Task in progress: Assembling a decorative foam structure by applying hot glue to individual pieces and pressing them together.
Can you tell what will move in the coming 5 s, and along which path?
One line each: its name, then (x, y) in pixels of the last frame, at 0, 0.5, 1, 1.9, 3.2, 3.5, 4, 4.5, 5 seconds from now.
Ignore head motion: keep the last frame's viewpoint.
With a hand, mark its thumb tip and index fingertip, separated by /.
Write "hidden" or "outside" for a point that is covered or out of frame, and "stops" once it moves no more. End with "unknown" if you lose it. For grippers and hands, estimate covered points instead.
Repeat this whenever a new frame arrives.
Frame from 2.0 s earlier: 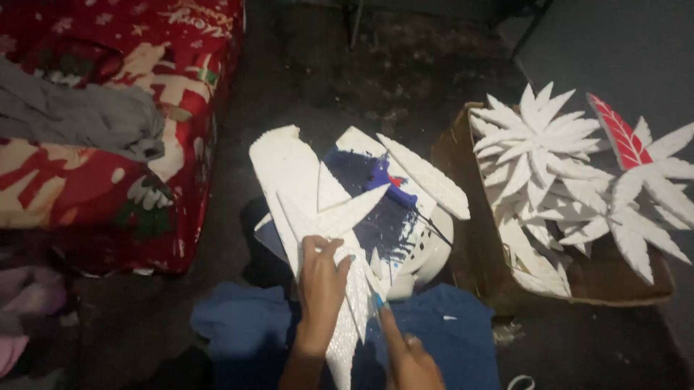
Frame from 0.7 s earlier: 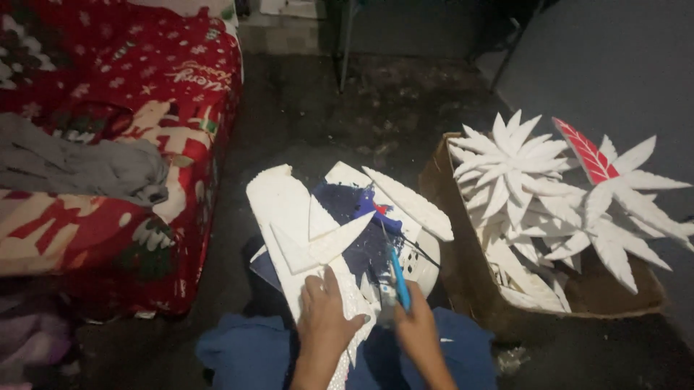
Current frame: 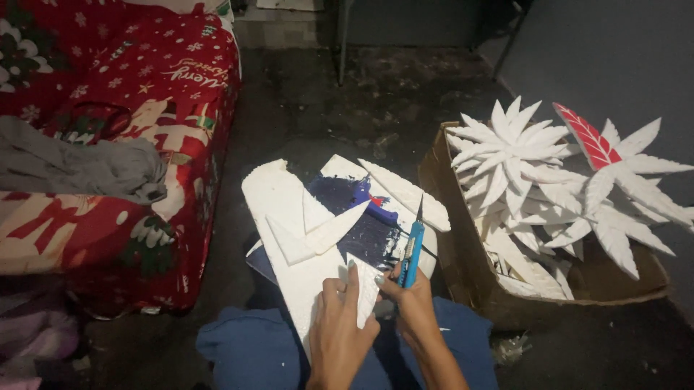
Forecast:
blue utility knife: (412, 251) (417, 256) (392, 254) (372, 250) (335, 263) (334, 264) (338, 268) (344, 274) (355, 283)
left hand: (372, 320)/(355, 267) (375, 324)/(351, 271) (363, 319)/(350, 263) (319, 304)/(306, 279) (329, 287)/(317, 263) stops
right hand: (377, 278)/(394, 278) (379, 285)/(399, 281) (371, 281)/(368, 269) (389, 279)/(393, 257) (376, 317)/(363, 279) (376, 322)/(362, 282) (379, 335)/(365, 291) (378, 339)/(366, 298) (373, 349)/(364, 305)

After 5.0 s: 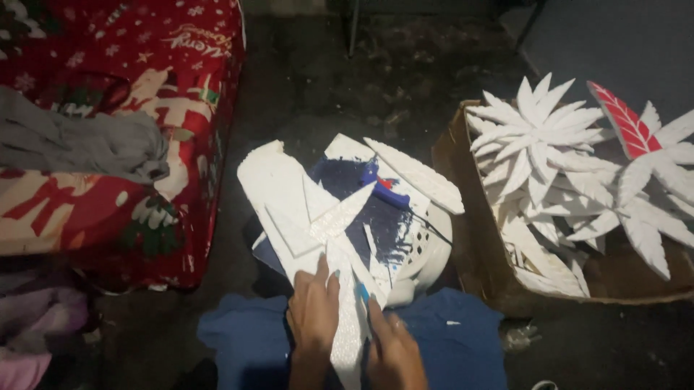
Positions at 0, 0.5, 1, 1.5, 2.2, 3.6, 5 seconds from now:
blue utility knife: (363, 292) (363, 295) (405, 263) (388, 249) stops
white foam leaf assembly: (318, 229) (318, 229) (318, 229) (318, 229) (318, 229) (415, 322) (387, 317)
small white foam leaf: hidden hidden hidden hidden (353, 300) (426, 281) (369, 260)
left hand: (334, 276)/(322, 252) (335, 277)/(322, 254) (336, 276)/(321, 253) (344, 286)/(337, 254) (334, 288)/(319, 277) (380, 332)/(389, 303) (359, 315)/(338, 294)
right hand: (379, 343)/(370, 298) (373, 341)/(371, 302) (416, 308)/(413, 261) (375, 262)/(371, 248) (381, 247)/(371, 233) (435, 283)/(442, 266) (428, 344)/(423, 305)

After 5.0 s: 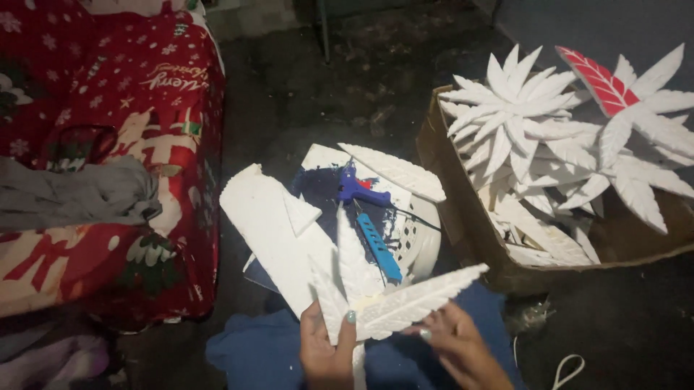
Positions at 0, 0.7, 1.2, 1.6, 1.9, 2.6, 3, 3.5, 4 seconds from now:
blue hot glue gun: (359, 190) (359, 190) (359, 190) (359, 190) (359, 190) (343, 182) (414, 152) (411, 178) (429, 262)
white foam leaf assembly: (374, 314) (374, 320) (372, 322) (282, 300) (280, 297) (274, 297) (304, 276) (318, 274) (325, 282)
small white foam leaf: (354, 260) (358, 269) (358, 270) (255, 269) (254, 267) (253, 263) (284, 240) (298, 243) (319, 251)
long white foam leaf: (395, 171) (395, 171) (395, 171) (395, 171) (395, 171) (395, 171) (405, 145) hidden hidden
left hand: (350, 316)/(328, 298) (348, 317)/(337, 303) (369, 327)/(339, 306) (281, 309)/(255, 305) (281, 309)/(255, 297) (275, 307)/(254, 297) (297, 283)/(281, 274) (307, 281)/(284, 272) (304, 281)/(299, 272)
right hand: (420, 335)/(414, 296) (397, 315)/(391, 293) (395, 316)/(392, 304) (398, 316)/(390, 318) (365, 316)/(359, 321) (374, 201)/(361, 175) (421, 181)/(427, 168) (408, 198)/(408, 198) (436, 279)/(431, 298)

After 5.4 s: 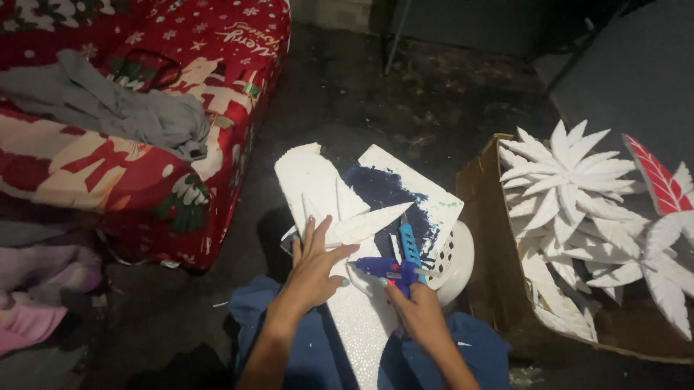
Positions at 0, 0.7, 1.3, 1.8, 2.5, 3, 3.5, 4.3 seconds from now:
blue hot glue gun: (390, 272) (399, 281) (412, 282) (401, 283) (413, 291) (413, 285) (414, 288) (417, 303)
right hand: (387, 284)/(397, 310) (396, 296)/(412, 322) (411, 297)/(426, 321) (399, 303)/(415, 324) (413, 309)/(431, 329) (409, 300)/(424, 325) (407, 306)/(428, 323) (413, 319)/(435, 343)

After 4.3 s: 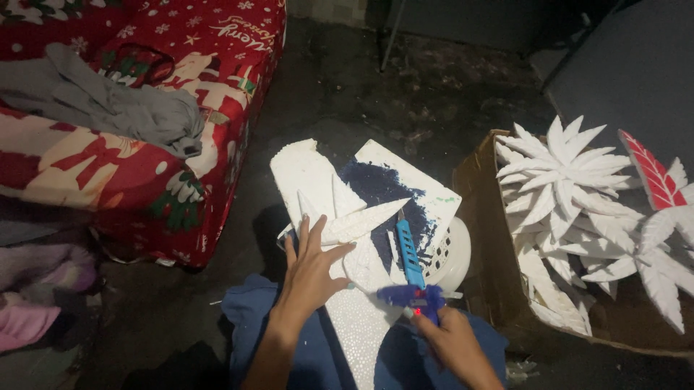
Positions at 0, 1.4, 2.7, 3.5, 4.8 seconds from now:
blue hot glue gun: (415, 298) (437, 206) stops
white foam leaf assembly: (342, 226) (346, 216) (373, 342) (379, 338) (386, 345)
small white foam leaf: (365, 265) (365, 265) (382, 272) (398, 282) (411, 288)
left hand: (347, 285)/(354, 247) (321, 240)/(324, 216) (353, 340)/(335, 301) (354, 341)/(332, 307) (368, 343)/(341, 350)
right hand: (411, 314)/(433, 338) (401, 269)/(391, 256) (404, 243)/(413, 234) (413, 263)/(419, 247) (419, 270)/(425, 252)

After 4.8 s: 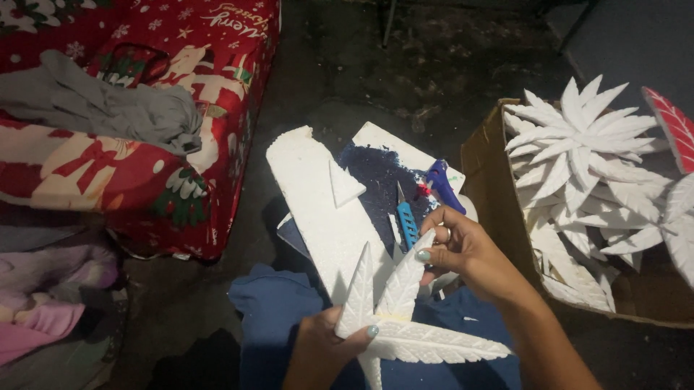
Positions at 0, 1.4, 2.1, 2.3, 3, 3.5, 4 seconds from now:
blue utility knife: (408, 224) (408, 224) (408, 224) (408, 224) (410, 224) (427, 258) (390, 295)
white foam leaf assembly: (390, 331) (350, 293) (361, 297) (362, 296) (326, 267) (333, 231) (343, 221)
small white foam leaf: (407, 276) (312, 263) (330, 272) (330, 272) (291, 247) (319, 210) (324, 198)
left hand: (372, 330)/(346, 337) (351, 316)/(336, 298) (366, 311)/(356, 297) (368, 310)/(357, 297) (331, 280)/(311, 270) (342, 238)/(324, 230) (350, 237)/(336, 233)
right hand: (418, 256)/(423, 237) (385, 298)/(388, 288) (389, 304)/(391, 307) (390, 304)/(393, 309) (408, 252)/(421, 230) (433, 289)/(427, 263) (387, 303)/(378, 288)

